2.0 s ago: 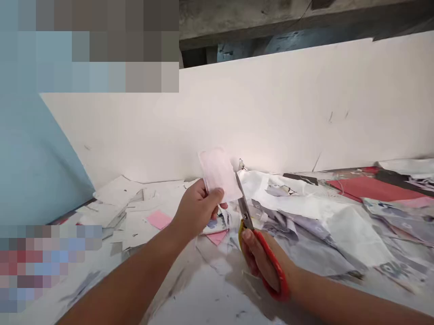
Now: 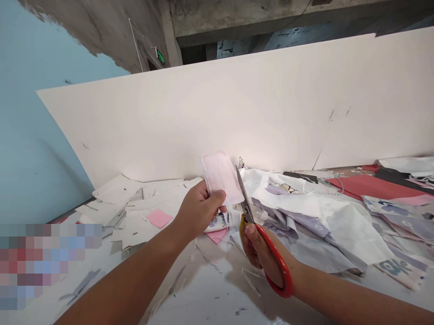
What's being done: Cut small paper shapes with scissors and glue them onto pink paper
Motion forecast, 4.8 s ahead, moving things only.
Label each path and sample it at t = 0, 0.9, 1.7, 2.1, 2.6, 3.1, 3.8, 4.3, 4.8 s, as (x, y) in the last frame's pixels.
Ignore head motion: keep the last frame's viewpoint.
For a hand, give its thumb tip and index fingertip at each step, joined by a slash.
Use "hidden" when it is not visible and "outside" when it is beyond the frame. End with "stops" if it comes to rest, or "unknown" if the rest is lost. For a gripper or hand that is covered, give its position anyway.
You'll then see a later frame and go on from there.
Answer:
red and yellow scissors: (252, 225) (251, 225) (254, 222) (255, 218) (255, 218) (255, 216) (267, 208) (264, 211) (261, 213)
pink paper with purple floral backing: (223, 180) (223, 180) (225, 182) (227, 184) (228, 184) (230, 186) (247, 215) (230, 222) (224, 209)
left hand: (223, 192)/(217, 201) (222, 192)/(217, 200) (226, 196)/(220, 204) (227, 199)/(222, 206) (228, 199)/(223, 206) (229, 202)/(226, 209) (239, 232)/(240, 236) (211, 226)/(213, 227) (204, 203)/(212, 197)
right hand: (246, 222)/(253, 249) (243, 224)/(252, 249) (249, 221)/(250, 244) (249, 217)/(255, 244) (247, 217)/(256, 245) (247, 216)/(255, 241) (252, 205)/(252, 229) (250, 219)/(252, 220) (248, 221)/(253, 227)

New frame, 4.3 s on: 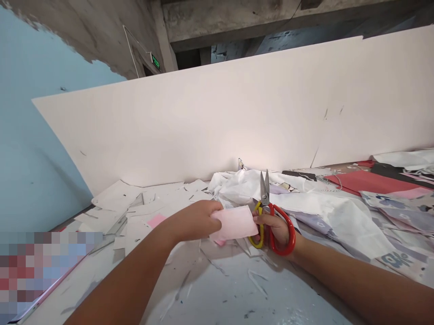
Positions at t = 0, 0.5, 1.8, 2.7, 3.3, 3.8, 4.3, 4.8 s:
red and yellow scissors: (267, 211) (264, 213) (291, 190) (253, 221) (249, 233) stops
pink paper with purple floral backing: (234, 223) (228, 210) (245, 205) (204, 171) (201, 167) (209, 169) (221, 178) (222, 180)
left hand: (215, 228)/(217, 230) (207, 205)/(214, 199) (236, 224)/(240, 226) (206, 189)/(211, 189) (204, 187)/(207, 186) (213, 189)/(217, 191) (221, 198)/(227, 199) (223, 200)/(229, 201)
right hand: (253, 219)/(255, 220) (252, 221)/(256, 227) (256, 196)/(266, 197) (245, 224)/(242, 238) (234, 259)/(247, 249) (251, 244)/(247, 254) (248, 239)/(250, 255) (246, 234)/(253, 252)

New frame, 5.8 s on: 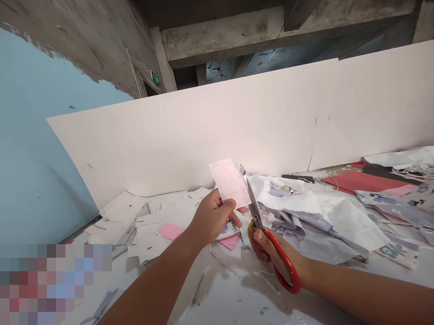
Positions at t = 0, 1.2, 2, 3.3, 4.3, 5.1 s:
pink paper with purple floral backing: (230, 184) (229, 186) (230, 189) (229, 196) (231, 200) (234, 203)
left hand: (233, 201)/(238, 202) (233, 204)/(236, 207) (232, 207)/(234, 210) (234, 202)/(229, 217) (234, 209)/(229, 223) (238, 213)/(229, 225)

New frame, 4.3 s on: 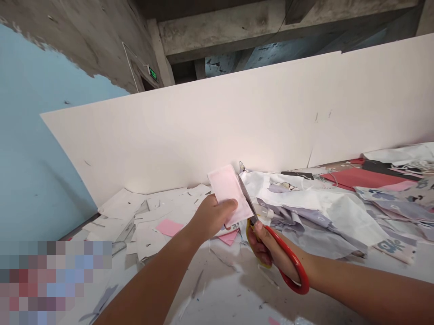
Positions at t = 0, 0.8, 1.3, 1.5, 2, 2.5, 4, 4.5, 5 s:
red and yellow scissors: (259, 226) (261, 223) (261, 224) (262, 224) (262, 224) (264, 222) (263, 217) (259, 224) (255, 233)
pink paper with purple floral backing: (231, 196) (234, 199) (233, 201) (235, 204) (235, 204) (237, 207) (241, 213) (232, 203) (219, 196)
left hand: (233, 205)/(229, 219) (237, 209)/(228, 221) (235, 196)/(233, 208) (236, 199)/(236, 211) (237, 199)/(236, 208) (240, 203)/(241, 214) (242, 208)/(242, 217) (231, 198)/(227, 207) (220, 192)/(216, 198)
right hand: (256, 221)/(260, 246) (254, 218)/(263, 243) (256, 220)/(265, 244) (259, 220)/(259, 243) (254, 218)/(265, 243) (263, 218)/(266, 241) (259, 211)/(270, 240) (256, 217)/(256, 242) (255, 237)/(250, 253)

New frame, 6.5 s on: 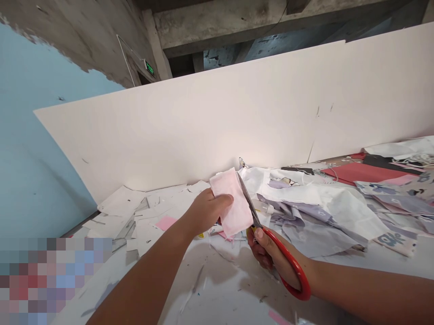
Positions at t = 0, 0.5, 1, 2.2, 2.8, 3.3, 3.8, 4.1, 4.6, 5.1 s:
red and yellow scissors: (258, 227) (258, 228) (257, 228) (260, 229) (261, 229) (262, 228) (261, 228) (260, 224) (261, 215) (277, 189)
pink paper with purple floral backing: (231, 202) (226, 199) (228, 199) (231, 202) (234, 205) (236, 206) (234, 205) (230, 198) (239, 218) (241, 201)
left hand: (228, 202)/(223, 208) (225, 197)/(223, 203) (227, 198)/(222, 204) (228, 202)/(226, 207) (232, 204)/(232, 212) (235, 205)/(236, 213) (234, 202)/(229, 211) (230, 194)/(220, 208) (245, 221)/(248, 229) (232, 197)/(233, 197)
right hand: (256, 228)/(258, 248) (254, 229)/(259, 249) (254, 230)/(260, 250) (258, 231)/(258, 251) (262, 232)/(254, 251) (259, 225)/(264, 251) (253, 225)/(265, 254) (256, 224)/(258, 249) (253, 234)/(248, 236) (258, 205)/(270, 204)

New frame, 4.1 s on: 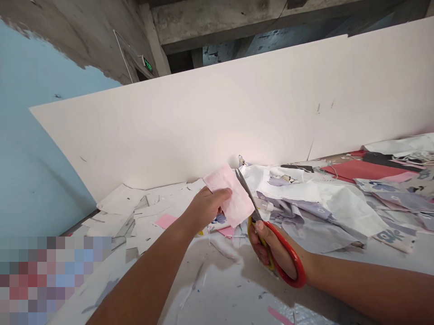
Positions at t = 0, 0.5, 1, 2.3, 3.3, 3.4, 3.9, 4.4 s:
red and yellow scissors: (260, 221) (261, 213) (277, 187) (271, 193) (256, 218) (255, 218) (256, 222) hidden
pink paper with purple floral backing: (229, 195) (238, 215) (241, 199) (231, 222) (206, 210) (206, 208) (212, 202) (214, 202)
left hand: (229, 191)/(219, 206) (245, 218)/(248, 226) (232, 194)/(233, 195) (220, 229)/(222, 231) (197, 219)/(198, 224) (197, 216)/(198, 223) (201, 210)/(204, 219) (203, 210)/(206, 220)
right hand: (256, 221)/(258, 246) (253, 231)/(247, 234) (258, 202)/(270, 201) (255, 208)/(263, 209) (248, 228)/(253, 235) (252, 227)/(247, 234) (255, 225)/(246, 238) unknown

